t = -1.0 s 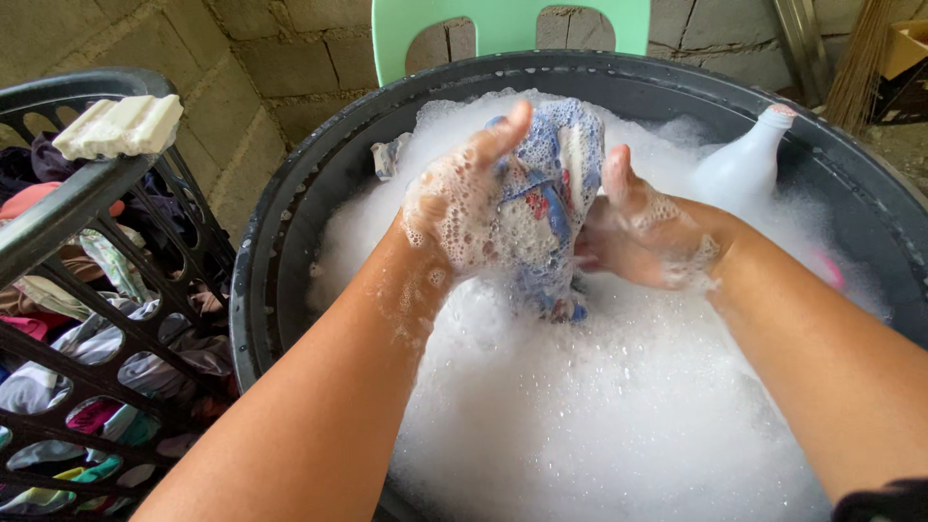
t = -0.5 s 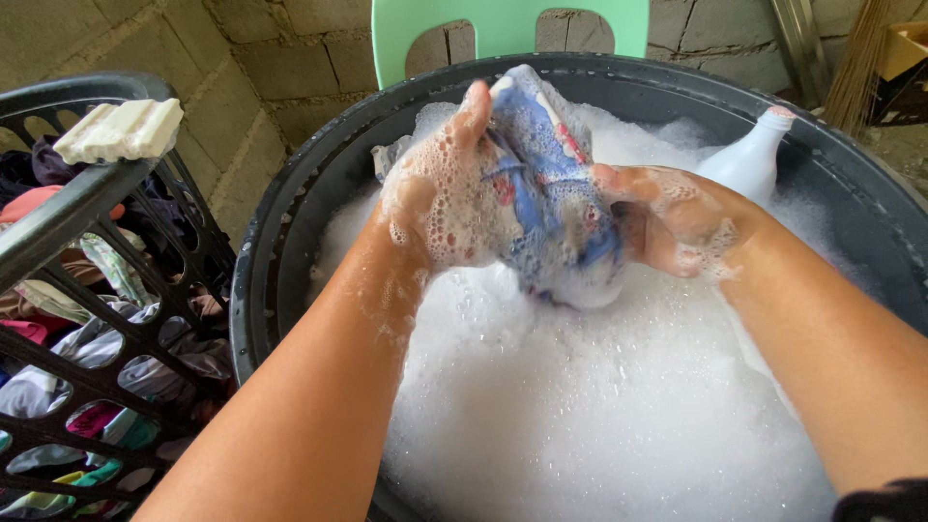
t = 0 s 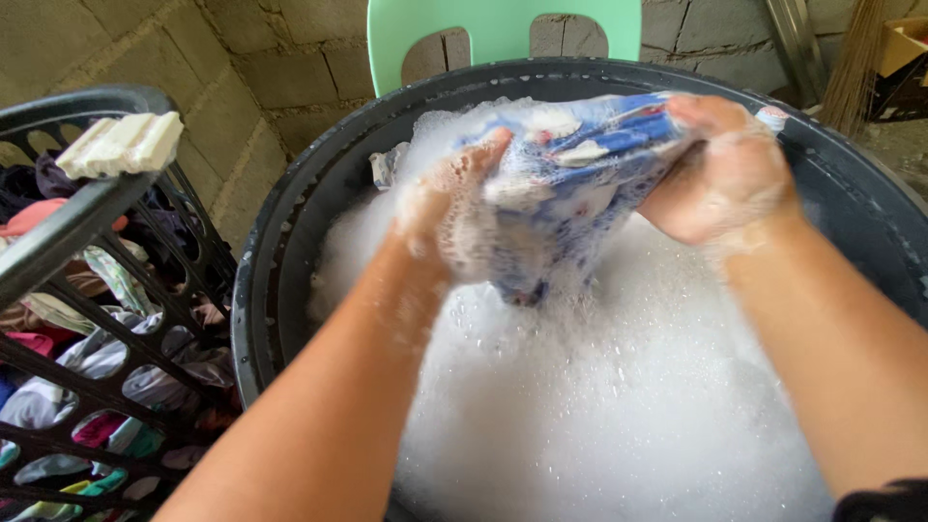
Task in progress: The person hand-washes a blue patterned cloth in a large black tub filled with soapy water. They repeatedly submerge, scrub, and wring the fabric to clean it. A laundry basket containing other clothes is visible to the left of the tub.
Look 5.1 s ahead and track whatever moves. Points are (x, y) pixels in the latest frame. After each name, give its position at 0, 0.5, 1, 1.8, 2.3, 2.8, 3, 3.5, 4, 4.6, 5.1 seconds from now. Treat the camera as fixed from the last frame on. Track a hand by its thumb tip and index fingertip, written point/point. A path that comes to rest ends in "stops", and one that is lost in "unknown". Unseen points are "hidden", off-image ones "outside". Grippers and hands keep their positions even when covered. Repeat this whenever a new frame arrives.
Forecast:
blue patterned cloth: (563, 186) (589, 250) (499, 235) (463, 287) (551, 274) (563, 229) (583, 277) (608, 199) (575, 291) (583, 205) (538, 287)
left hand: (518, 118)/(543, 151) (553, 163)/(583, 184) (426, 141)/(453, 159) (508, 171)/(553, 189) (555, 162)/(542, 203) (562, 144)/(613, 176) (572, 170)/(631, 195) (537, 109)/(583, 158) (561, 174)/(613, 201) (539, 133)/(547, 189) (527, 159)/(567, 192)
right hand: (632, 118)/(597, 124) (582, 166)/(569, 174) (493, 229)/(521, 217) (476, 213)/(483, 232) (540, 273)/(535, 252) (590, 129)/(591, 153) (553, 141)/(569, 190) (760, 70)/(707, 79) (537, 130)/(549, 183) (670, 69)/(649, 116) (480, 192)/(493, 212)

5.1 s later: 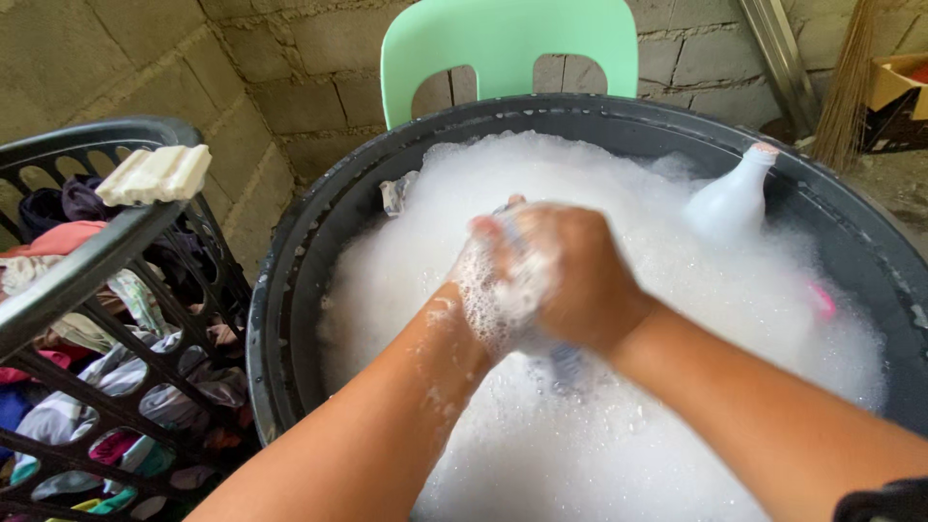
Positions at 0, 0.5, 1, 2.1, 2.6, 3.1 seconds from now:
blue patterned cloth: (544, 312) (581, 271) (558, 326) (564, 206) (549, 218) (545, 179)
left hand: (532, 192)/(570, 222) (483, 238)/(470, 233) (483, 190)/(477, 162) (616, 255)/(556, 138) (502, 168)/(517, 177) (504, 168)/(511, 178)
right hand: (491, 224)/(502, 242) (626, 226)/(640, 244) (628, 369)/(564, 316) (541, 118)/(538, 115) (615, 269)/(619, 209) (578, 190)/(572, 160)

